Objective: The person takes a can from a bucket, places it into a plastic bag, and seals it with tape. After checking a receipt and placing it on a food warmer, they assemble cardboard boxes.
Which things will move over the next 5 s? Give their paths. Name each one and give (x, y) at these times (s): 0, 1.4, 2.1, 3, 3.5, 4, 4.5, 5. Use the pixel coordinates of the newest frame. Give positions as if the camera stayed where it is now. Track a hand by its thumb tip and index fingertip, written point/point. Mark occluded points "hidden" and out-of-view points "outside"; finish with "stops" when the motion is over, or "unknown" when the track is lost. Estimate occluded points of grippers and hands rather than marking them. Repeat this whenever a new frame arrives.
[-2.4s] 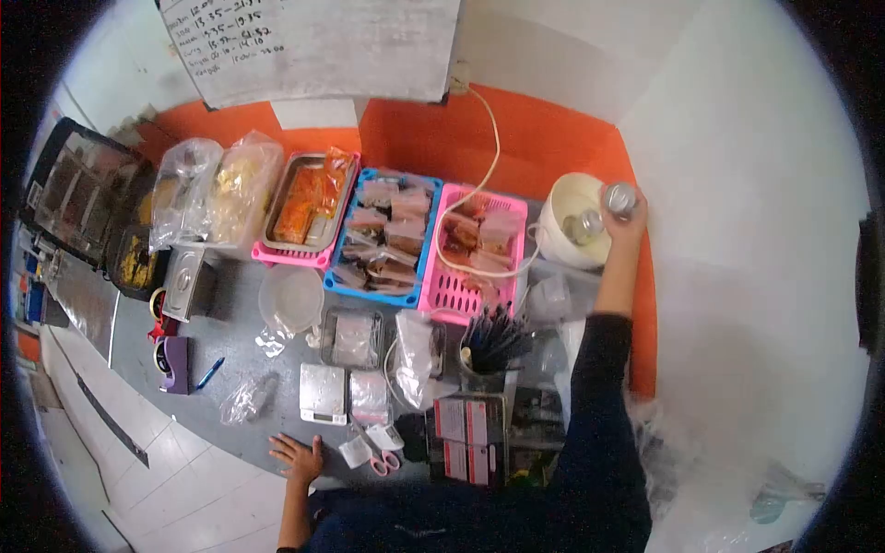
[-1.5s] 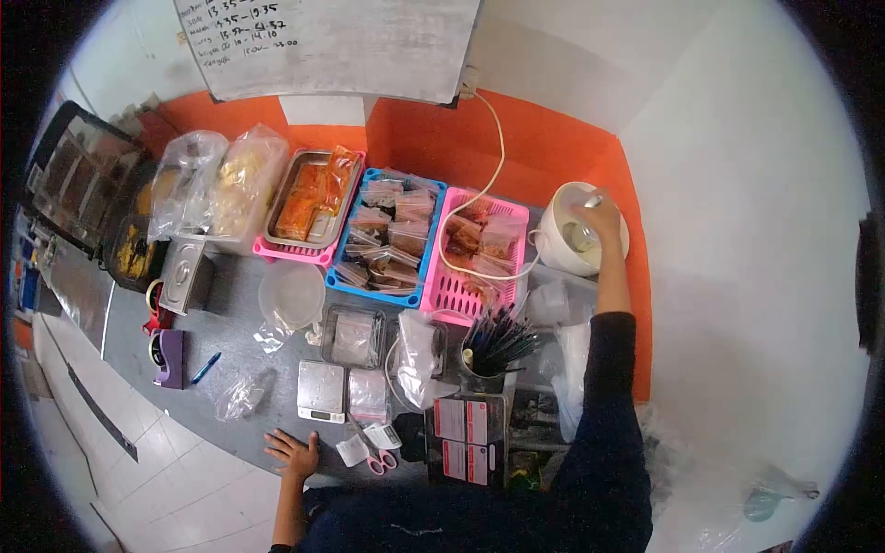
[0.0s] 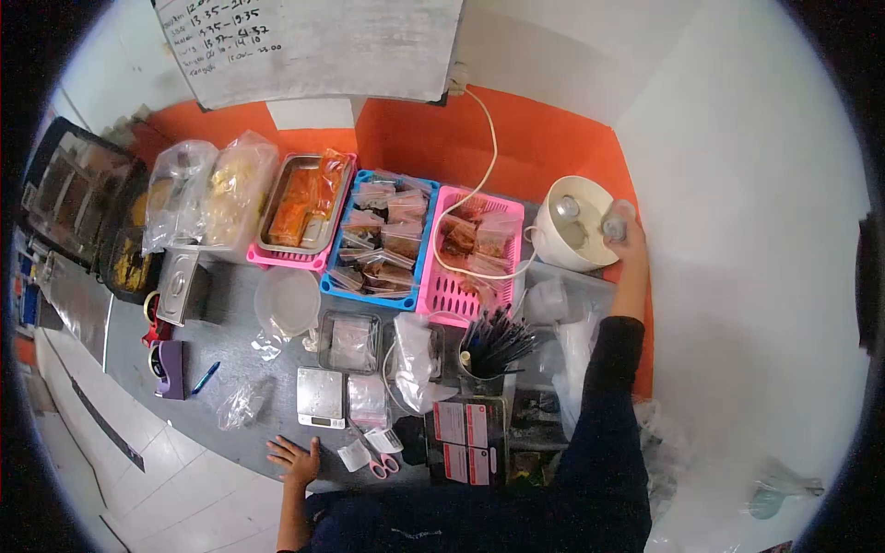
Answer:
silver can with yellow label: (617, 221) (587, 223) (612, 202) (641, 189) (306, 516) (281, 493) (263, 474) (223, 448)
clear plastic bag: (245, 402) (245, 402) (245, 402) (245, 402) (245, 402) (245, 402) (228, 418) (228, 423)
left hand: (316, 443)/(278, 437) (318, 443)/(278, 437) (317, 442)/(277, 438) (295, 445)/(287, 448) (229, 404)/(225, 380) (214, 391)/(211, 380) (221, 409)/(214, 390) (215, 423)/(223, 414)
right hand: (621, 202)/(618, 206) (576, 227)/(600, 209) (633, 191)/(620, 185) (651, 179)/(635, 173) (314, 523)/(306, 488) outside/(371, 546) (256, 473)/(280, 461) (220, 457)/(241, 452)

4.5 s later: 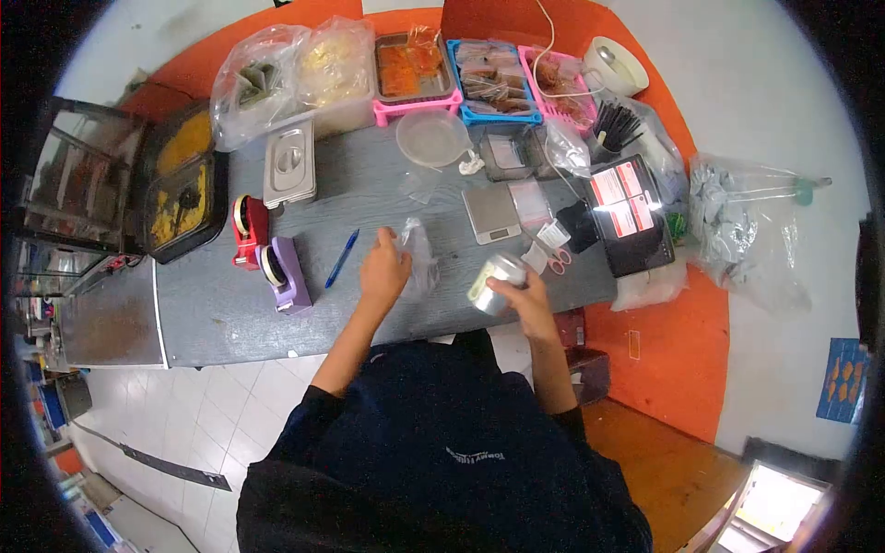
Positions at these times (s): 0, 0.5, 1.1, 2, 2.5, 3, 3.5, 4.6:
silver can with yellow label: (496, 283) (451, 268) (457, 271) (437, 248) (420, 280) (430, 269) stops
plain silver can: (606, 57) (606, 57) (606, 57) (606, 57) (610, 54) (610, 71) (614, 67) (643, 34)
clear plastic bag: (418, 257) (434, 248) (444, 251) (435, 252) (425, 287) (435, 270) stops
left hand: (404, 253)/(390, 234) (415, 261)/(422, 244) (428, 283)/(409, 251) (421, 246)/(443, 239) (382, 285)/(423, 275) (438, 271)/(418, 273) (460, 278)/(427, 266) (422, 267)/(428, 261)
right hand: (495, 281)/(510, 256) (449, 283)/(479, 256) (446, 296)/(481, 282) (457, 250)/(450, 216) (620, 59)/(623, 47) (609, 69)/(615, 55) (613, 65)/(627, 58) (655, 30)/(644, 25)

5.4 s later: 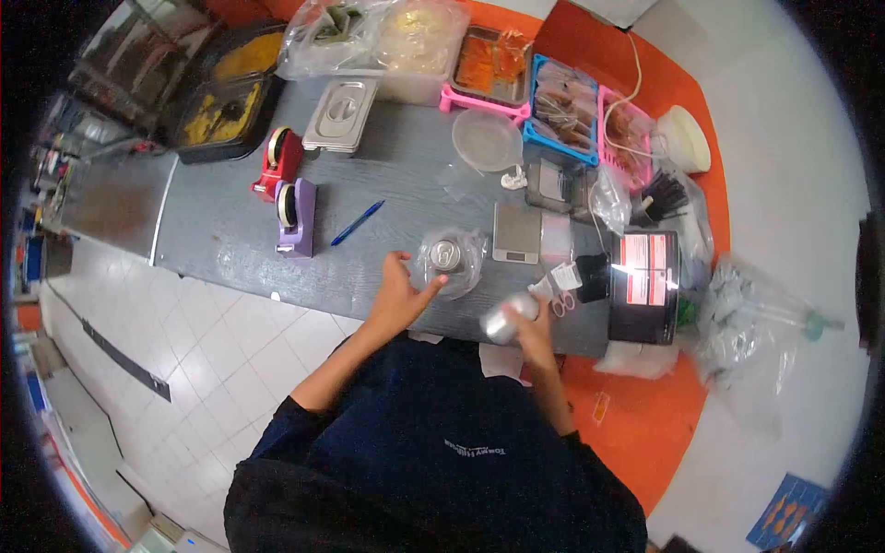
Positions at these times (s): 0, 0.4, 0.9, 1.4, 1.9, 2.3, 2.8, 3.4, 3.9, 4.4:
plain silver can: (509, 317) (499, 275) (448, 249) stops
white paper receipt: (556, 282) (556, 282) (556, 282) (556, 282) (601, 265) (540, 301) (467, 271) (450, 270) (432, 258) hidden
left hand: (437, 278)/(405, 259) (430, 263)/(423, 249) (422, 253)/(423, 242) (397, 263)/(391, 261) (501, 319)/(493, 313) (527, 336)/(515, 308) (423, 283)/(423, 271) (420, 255)/(419, 247) (425, 234)/(428, 223) (444, 280)/(444, 226)
right hand: (521, 304)/(519, 293) (493, 272)/(524, 257) (435, 275)/(458, 225) (564, 305)/(572, 299) (608, 263)/(613, 262) (567, 287)/(557, 268) (507, 273)/(515, 266) (474, 252)/(482, 219) (446, 277)/(468, 230) (445, 279)/(465, 231)

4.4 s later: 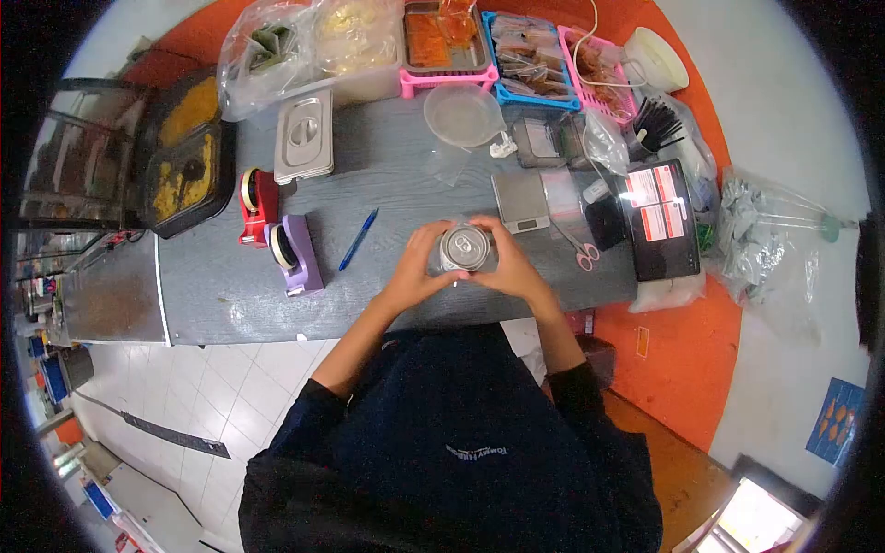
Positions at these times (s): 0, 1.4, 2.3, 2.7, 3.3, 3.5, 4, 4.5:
clear plastic bag: (463, 253) (473, 241) (477, 238) (471, 230) (483, 232) (485, 227) (485, 226) (481, 199)
left hand: (467, 279)/(451, 224) (421, 282)/(408, 279) (471, 271)/(458, 258) (451, 268)/(436, 253) (460, 262)/(437, 250) (445, 263)/(424, 257) (447, 264)/(425, 253) (473, 198)/(444, 168)
right hand: (467, 276)/(473, 221) (522, 227)/(535, 224) (481, 190)/(492, 186) (503, 186)/(497, 187) (514, 197)/(519, 186) (529, 220)/(529, 196) (531, 212)/(529, 201) (476, 191)/(458, 177)

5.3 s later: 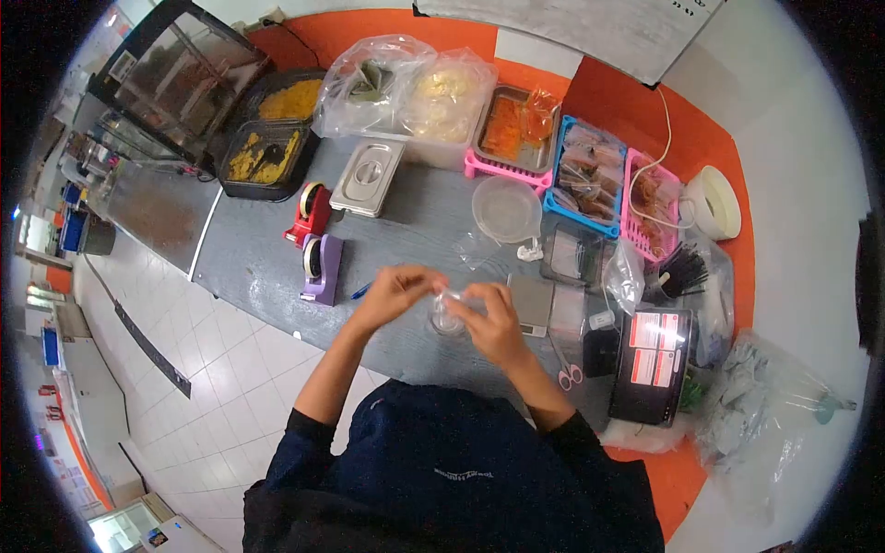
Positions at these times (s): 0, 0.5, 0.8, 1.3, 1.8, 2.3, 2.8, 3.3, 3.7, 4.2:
silver can with yellow label: hidden hidden hidden hidden (447, 506) outside hidden hidden hidden hidden
plain silver can: (447, 317) (447, 317) (447, 317) (447, 317) (505, 488) outside hidden hidden hidden hidden
clear plastic bag: (448, 311) (447, 315) (451, 310) (439, 320) (468, 528) hidden hidden hidden hidden hidden
left hand: (430, 285)/(437, 278) (422, 271)/(427, 271) (415, 267)/(419, 261) (438, 302)/(453, 271) (483, 315)/(512, 352) outside unknown
right hand: (465, 316)/(455, 304) (468, 326)/(471, 320) (489, 302)/(484, 283) (448, 311)/(455, 281) outside/(641, 539) unknown

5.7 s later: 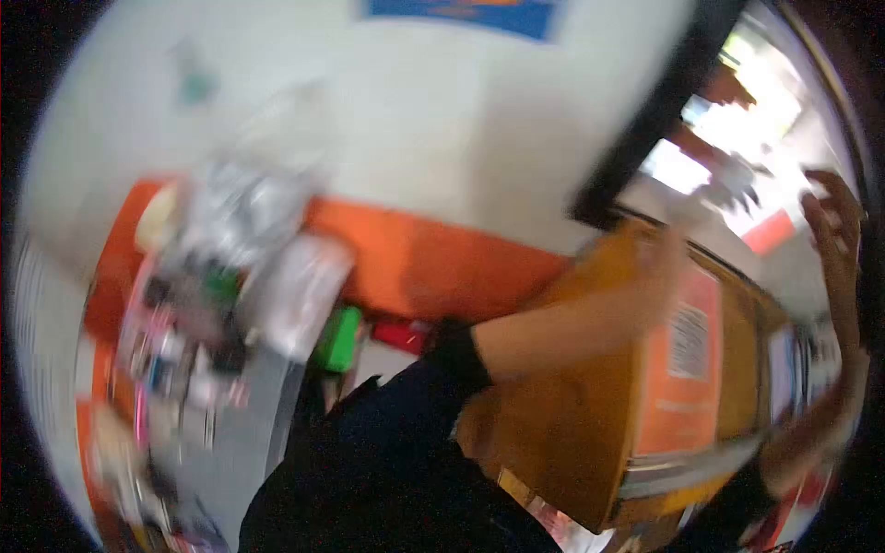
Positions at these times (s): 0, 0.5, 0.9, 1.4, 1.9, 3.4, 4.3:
white power cord: (127, 305) (127, 305) (127, 305) (124, 257) (128, 251) (142, 315) hidden
left hand: (674, 234)/(673, 232) (174, 351)/(197, 343) (192, 429)/(201, 430) (203, 428)/(207, 433) (208, 428)/(212, 433) (203, 426)/(205, 431) (413, 535)/(423, 546)
right hand: (796, 207)/(800, 175) (87, 351)/(81, 317) (96, 301)/(102, 300) (93, 284)/(96, 283) (89, 282)/(92, 282) (197, 388)/(190, 378) outside/(424, 552)

